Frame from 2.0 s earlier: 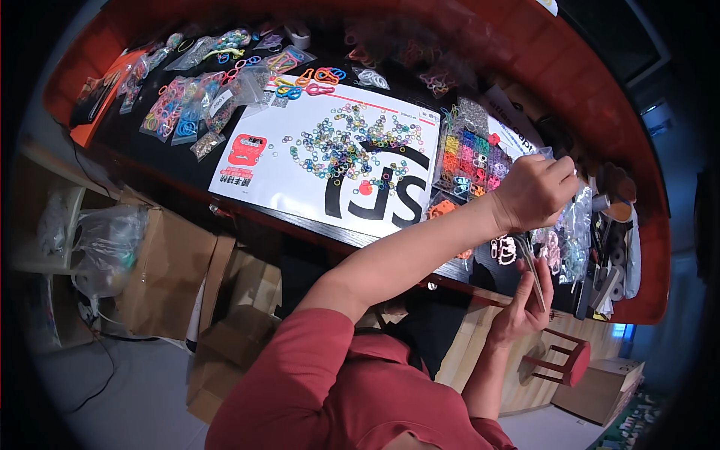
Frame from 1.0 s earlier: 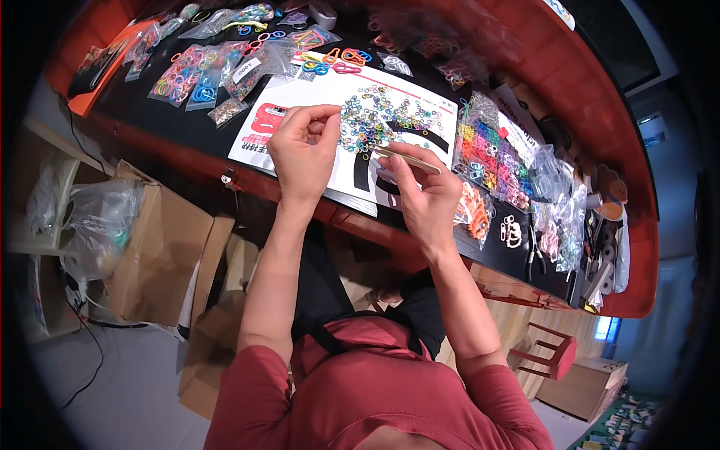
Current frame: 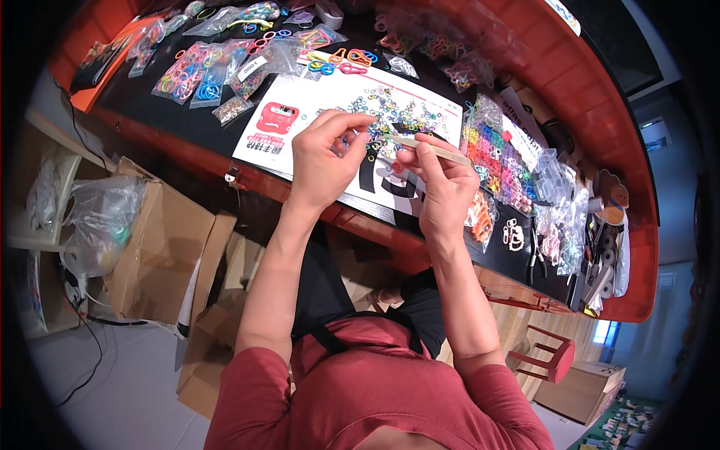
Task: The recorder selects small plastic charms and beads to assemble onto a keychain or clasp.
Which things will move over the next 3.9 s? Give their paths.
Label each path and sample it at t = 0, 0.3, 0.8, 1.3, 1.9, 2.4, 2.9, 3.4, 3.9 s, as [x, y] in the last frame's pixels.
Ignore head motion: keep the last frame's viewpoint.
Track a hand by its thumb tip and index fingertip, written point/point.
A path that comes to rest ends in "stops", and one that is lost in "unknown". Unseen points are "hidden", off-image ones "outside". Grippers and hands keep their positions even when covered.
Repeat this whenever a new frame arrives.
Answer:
metal tweezers: [428, 148] [429, 145] [410, 157] [412, 171] [412, 155] [414, 150] [425, 152] [426, 151] [423, 142]
small metal jump ring: [375, 121] [379, 133] [350, 113] [361, 119] [372, 132] [375, 135] [359, 119] [364, 120] [376, 129]
left hand: [362, 135]/[368, 120] [372, 139]/[373, 125] [348, 117]/[347, 114] [357, 124]/[357, 118] [368, 136]/[368, 128] [369, 140]/[368, 129] [356, 123]/[355, 115] [358, 125]/[359, 117] [368, 136]/[369, 126]
right hand: [422, 146]/[416, 138] [425, 142]/[419, 134] [402, 155]/[398, 146] [397, 162]/[399, 151] [400, 152]/[400, 140] [405, 149]/[404, 137] [415, 151]/[413, 141] [415, 149]/[413, 139] [412, 141]/[410, 131]

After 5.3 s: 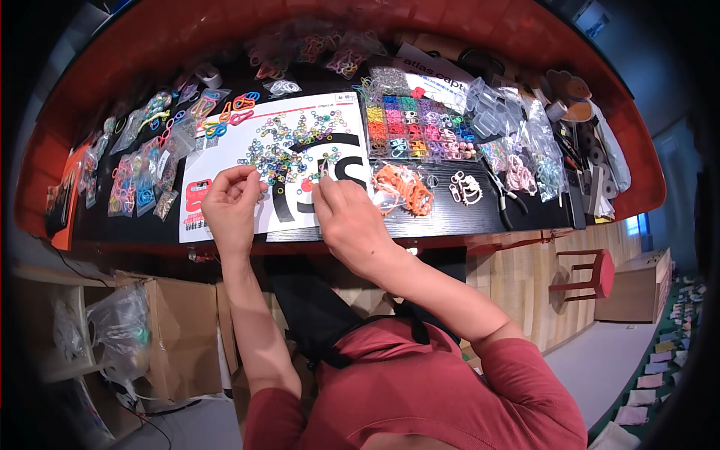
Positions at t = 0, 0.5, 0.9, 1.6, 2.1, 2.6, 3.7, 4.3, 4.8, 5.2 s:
metal tweezers: [325, 171] [337, 162] [329, 151] [322, 173] [324, 183] stops
small metal jump ring: [258, 170] [258, 171] [260, 169] [255, 172] [245, 168] [449, 196] [437, 179] [451, 188] [408, 162] [395, 23]
small pale pink clasp: hidden hidden hidden hidden hidden hidden [450, 184] [454, 195] [473, 156] [446, 123]
left hand: [256, 176]/[252, 169] [257, 174]/[253, 167] [257, 175]/[253, 168] [254, 175]/[250, 169] [248, 173]/[244, 167] [443, 201]/[442, 196] [435, 182]/[433, 176] [448, 192]/[446, 183] [403, 167]/[404, 157] [388, 31]/[386, 20]
right hand: [329, 217]/[324, 195] [344, 202]/[338, 170] [338, 194]/[330, 161] [316, 221]/[323, 181] [451, 212]/[455, 203] [474, 208]/[478, 200] [456, 193]/[460, 192] [458, 197]/[456, 191] [481, 162]/[477, 156] [453, 126]/[451, 123]

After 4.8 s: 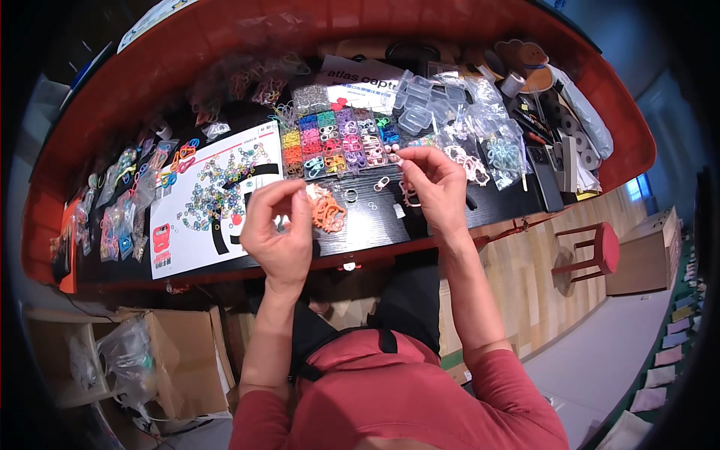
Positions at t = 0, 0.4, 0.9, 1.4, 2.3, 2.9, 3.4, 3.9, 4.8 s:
small metal jump ring: [305, 184] [259, 56] [239, 74] [239, 77] [241, 78] [257, 84] [307, 95] [316, 95] [324, 101]
small pale pink clasp: [395, 157] [365, 129] [320, 137] [317, 127] [298, 125] [370, 101] [365, 98] [360, 94] [331, 101]
left hand: [301, 190]/[298, 181] [255, 66]/[251, 57] [237, 80]/[234, 75] [239, 80]/[235, 74] [241, 82]/[238, 78] [256, 87]/[253, 83] [297, 100]/[300, 95] [308, 98]/[311, 96] [316, 102]/[321, 102]
right hand: [404, 163]/[399, 156] [373, 130]/[371, 127] [328, 136]/[325, 131] [324, 125]/[322, 119] [308, 123]/[305, 115] [373, 105]/[374, 97] unknown

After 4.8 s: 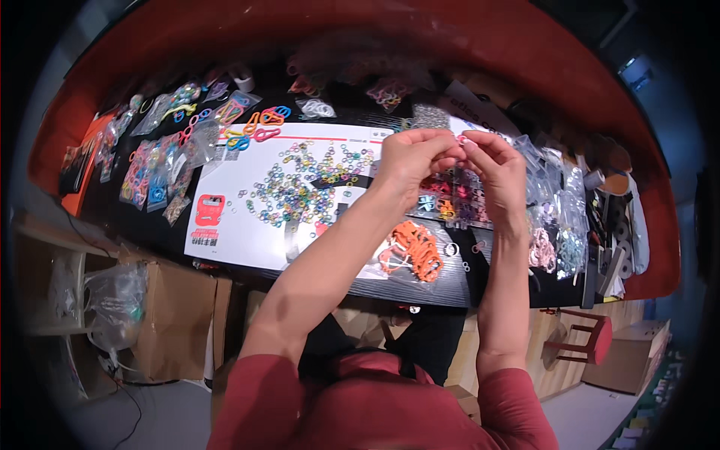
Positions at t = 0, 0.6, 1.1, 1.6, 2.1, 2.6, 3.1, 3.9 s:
small metal jump ring: [457, 138] [455, 138] [453, 138] [451, 138] [439, 123] [438, 126] [438, 133] [445, 136]
small pale pink clasp: [462, 141] [457, 143] [454, 143] [450, 146] [439, 135] [435, 137] [434, 144] [441, 146]
clear bag of pale pink charms: [542, 249] [542, 249] [542, 249] [542, 249] [542, 249] [542, 249] [544, 250] [551, 228]
left hand: [451, 137]/[451, 136] [453, 142]/[451, 137] [449, 141]/[448, 137] [450, 140]/[449, 136] [435, 120]/[435, 118] [437, 121]/[435, 120] [438, 129]/[434, 126] [446, 134]/[443, 132]
right hand: [470, 143]/[466, 137] [464, 141]/[462, 138] [459, 145]/[458, 142] [461, 145]/[461, 144] [569, 152]/[562, 143] [566, 256]/[564, 251] [552, 207]/[554, 193] [578, 199]/[571, 207]

